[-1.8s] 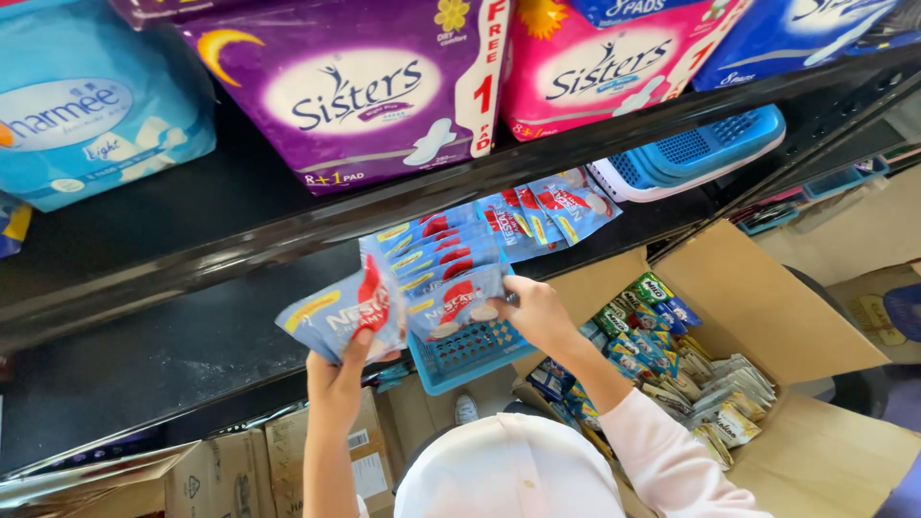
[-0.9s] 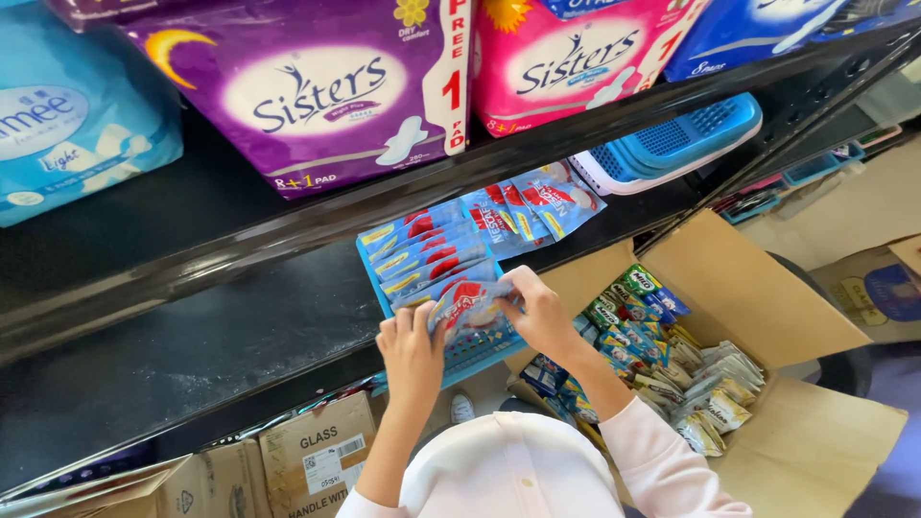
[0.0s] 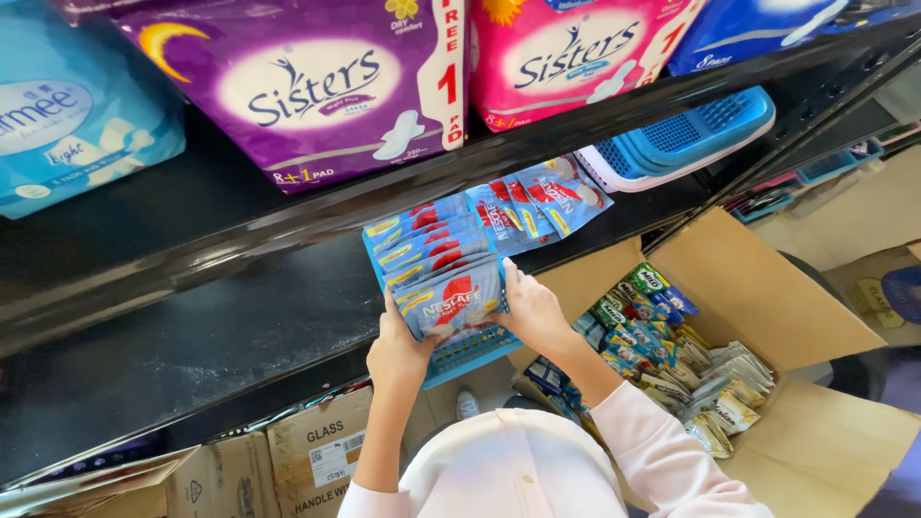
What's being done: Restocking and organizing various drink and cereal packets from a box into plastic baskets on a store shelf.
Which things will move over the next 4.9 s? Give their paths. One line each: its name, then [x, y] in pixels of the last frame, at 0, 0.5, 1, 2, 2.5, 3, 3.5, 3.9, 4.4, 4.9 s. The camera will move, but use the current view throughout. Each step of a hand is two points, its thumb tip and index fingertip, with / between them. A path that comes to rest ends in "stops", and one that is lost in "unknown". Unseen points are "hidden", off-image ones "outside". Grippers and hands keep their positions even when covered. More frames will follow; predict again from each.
light blue Nescafe packet: [568, 194] [568, 194] [568, 194] [580, 212] [545, 259] [394, 281] [392, 318] [468, 307] [471, 329] [465, 325]
light blue Nescafe packet: [540, 203] [540, 203] [540, 203] [572, 223] [583, 247] [494, 301] [478, 294] [464, 280] [446, 293] [456, 297]
left hand: [441, 337]/[383, 286] [457, 329]/[447, 303] [498, 344]/[472, 317] [537, 332]/[528, 283] [546, 286]/[534, 260] [374, 297]/[380, 299] [355, 334]/[359, 322] [445, 339]/[432, 324] [446, 336]/[430, 333] [452, 347]/[370, 301]
right hand: [488, 318]/[507, 259] [557, 456]/[542, 448] [575, 410]/[549, 400] [589, 207]/[591, 203] [571, 266]/[568, 243] [527, 295]/[522, 286] [479, 308]/[483, 294] [509, 289]/[505, 285] [518, 300]/[503, 282] [497, 339]/[505, 266]

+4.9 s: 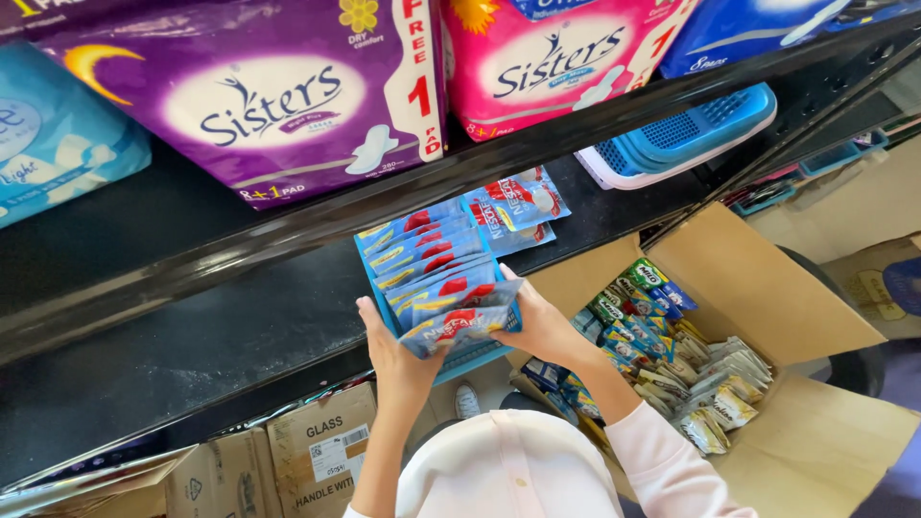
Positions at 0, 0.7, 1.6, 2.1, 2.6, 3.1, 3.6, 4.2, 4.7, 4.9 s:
light blue Nescafe packet: [518, 203] [518, 203] [518, 203] [518, 203] [525, 196] [541, 201] [482, 252] [373, 294] [387, 322] [424, 323]
light blue Nescafe packet: [518, 236] [518, 236] [518, 236] [518, 236] [518, 236] [539, 217] [566, 243] [526, 290] [463, 293] [471, 288]
left hand: [448, 345]/[364, 301] [437, 345]/[414, 323] [441, 354]/[381, 292] [440, 340]/[374, 283] [421, 326]/[363, 293] [489, 331]/[476, 297] [508, 303]/[502, 281] [365, 323]/[385, 316] [371, 351]/[373, 342] [412, 345]/[416, 332]
right hand: [493, 336]/[500, 262] [497, 336]/[499, 267] [494, 336]/[501, 247] [510, 317]/[503, 240] [498, 260]/[502, 200] [551, 187]/[558, 175] [529, 303]/[541, 251] [557, 290]/[555, 277] [476, 298]/[475, 288] [482, 297]/[479, 287]

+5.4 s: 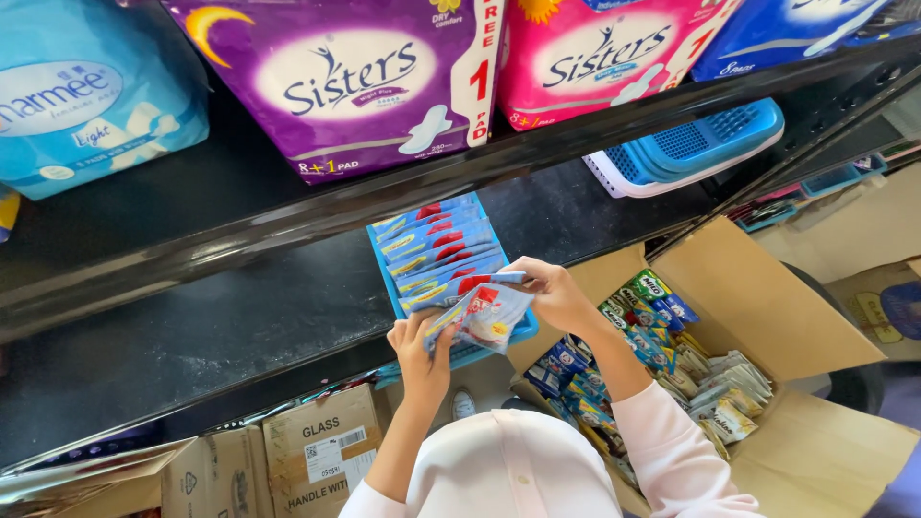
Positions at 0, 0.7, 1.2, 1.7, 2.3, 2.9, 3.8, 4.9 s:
blue plastic basket: [452, 286] [452, 286] [452, 286] [452, 286] [449, 287] [383, 292] [334, 266] hidden
light blue Nescafe packet: [481, 317] [460, 311] [474, 338] [473, 338] [478, 324] [387, 342] [387, 342] hidden
left hand: [455, 327]/[451, 319] [451, 339]/[429, 314] [446, 360]/[436, 334] [457, 349]/[417, 307] [479, 321]/[483, 311] [425, 387]/[418, 362] [369, 319]/[361, 313] [335, 209]/[316, 188]
right hand: [508, 294]/[498, 282] [504, 314]/[512, 286] [516, 330]/[520, 313] [504, 333]/[528, 281] [517, 337]/[507, 299] [455, 326]/[440, 311] [491, 124]/[493, 113] [555, 293]/[556, 282]

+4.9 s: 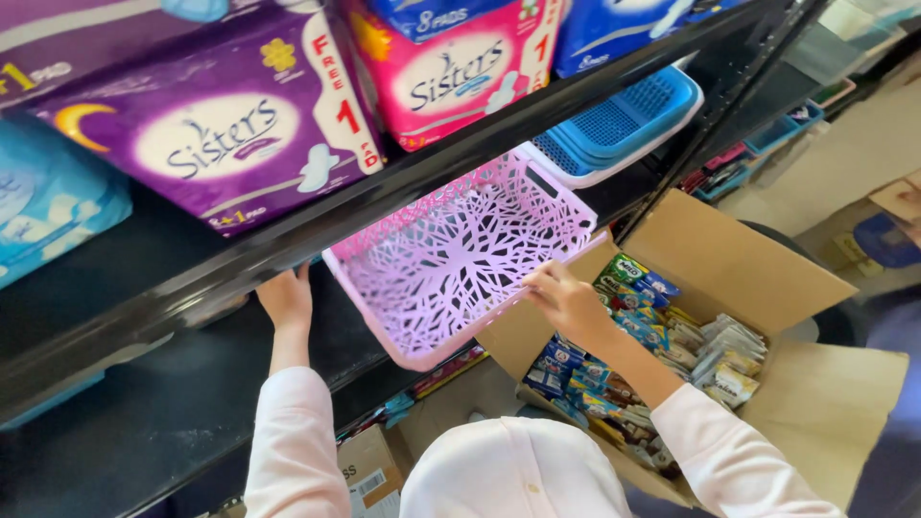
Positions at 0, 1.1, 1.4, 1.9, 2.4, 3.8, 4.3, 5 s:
pink lattice basket: [460, 256] [493, 234] stops
blue Bear Brand sachet: hidden hidden hidden hidden [603, 372] [639, 370] [668, 310] [479, 271]
blue Bear Brand sachet: hidden hidden hidden hidden [600, 361] [629, 366] [672, 324] [550, 272]
left hand: [307, 259]/[284, 243] [642, 393]/[664, 382] [662, 379]/[674, 368] [616, 394]/[620, 384] [621, 393]/[621, 386] [648, 375]/[648, 344] [685, 314]/[657, 307] [482, 278]/[454, 267]
right hand: [528, 293]/[526, 282] [690, 332]/[693, 312] [703, 382]/[705, 376] [618, 398]/[617, 398] [591, 385]/[591, 392] [637, 373]/[639, 379] [724, 309]/[707, 305] [584, 278]/[578, 262]

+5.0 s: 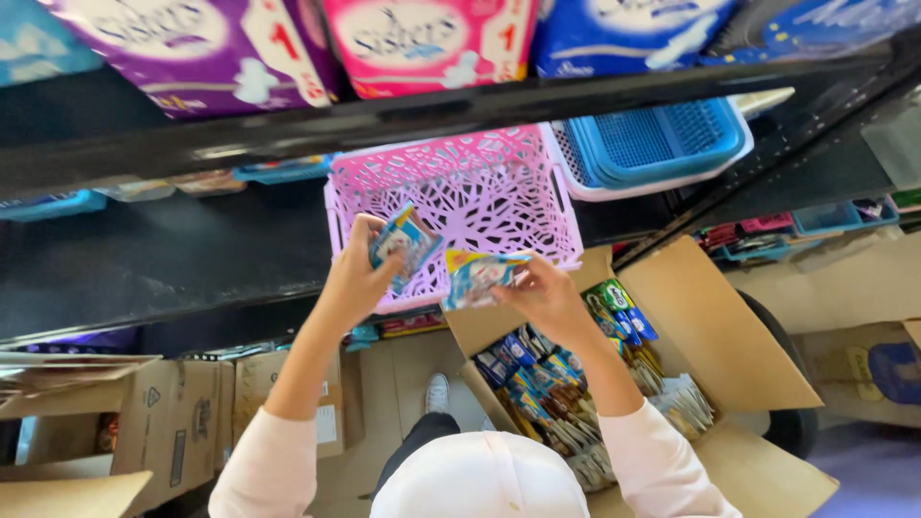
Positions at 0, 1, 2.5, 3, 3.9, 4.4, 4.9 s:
blue Bear Brand sachet: [404, 246] [380, 201] [392, 199] [392, 199] [392, 199] [392, 199] hidden
blue Bear Brand sachet: [482, 278] [385, 191] [386, 180] [386, 180] [386, 180] [386, 180] hidden
blue Bear Brand sachet: hidden hidden [590, 379] [582, 369] [630, 328] [395, 272] [257, 257]
blue Bear Brand sachet: hidden hidden [560, 383] [557, 371] [602, 345] [459, 266] [396, 211]
left hand: [402, 253]/[384, 234] [353, 166]/[354, 159] [577, 387]/[558, 381] [571, 387]/[563, 387] [604, 375]/[580, 337] [425, 284]/[404, 269] [260, 280]/[241, 277]
right hand: [496, 293]/[502, 277] [400, 201]/[419, 184] [577, 392]/[582, 390] [558, 392]/[571, 382] [634, 361]/[629, 359] [482, 257]/[471, 249] [412, 194]/[409, 193]

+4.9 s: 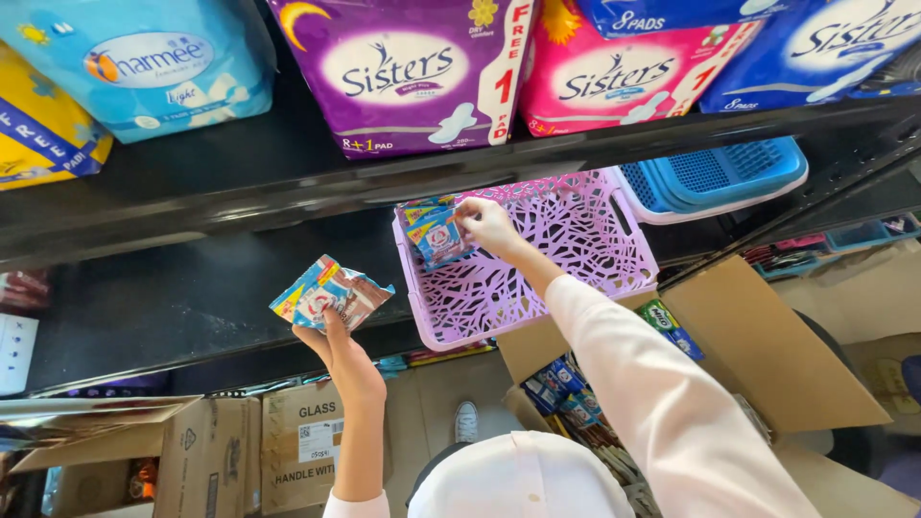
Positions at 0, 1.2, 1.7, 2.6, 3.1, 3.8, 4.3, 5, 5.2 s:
blue Bear Brand sachet: [332, 296] [441, 243] [436, 244] stops
blue Bear Brand sachet: hidden hidden hidden hidden [618, 389] [639, 400] [576, 367] [363, 320] [408, 295]
blue Bear Brand sachet: hidden hidden hidden hidden [632, 381] [630, 397] [582, 344] [438, 259] [439, 257]
left hand: [325, 316]/[298, 310] [444, 257]/[412, 207] [416, 258]/[407, 206] [646, 412]/[649, 392] [593, 446]/[595, 439] [655, 418]/[632, 365] [596, 370]/[561, 329] [355, 331]/[343, 317] [403, 302]/[392, 297]
right hand: [456, 222]/[452, 220] [452, 258]/[470, 236] [433, 272]/[457, 233] [634, 374]/[625, 377] [609, 411]/[613, 399] [658, 413]/[662, 407] [624, 349]/[614, 335] [457, 252]/[454, 246] [461, 251]/[463, 236]

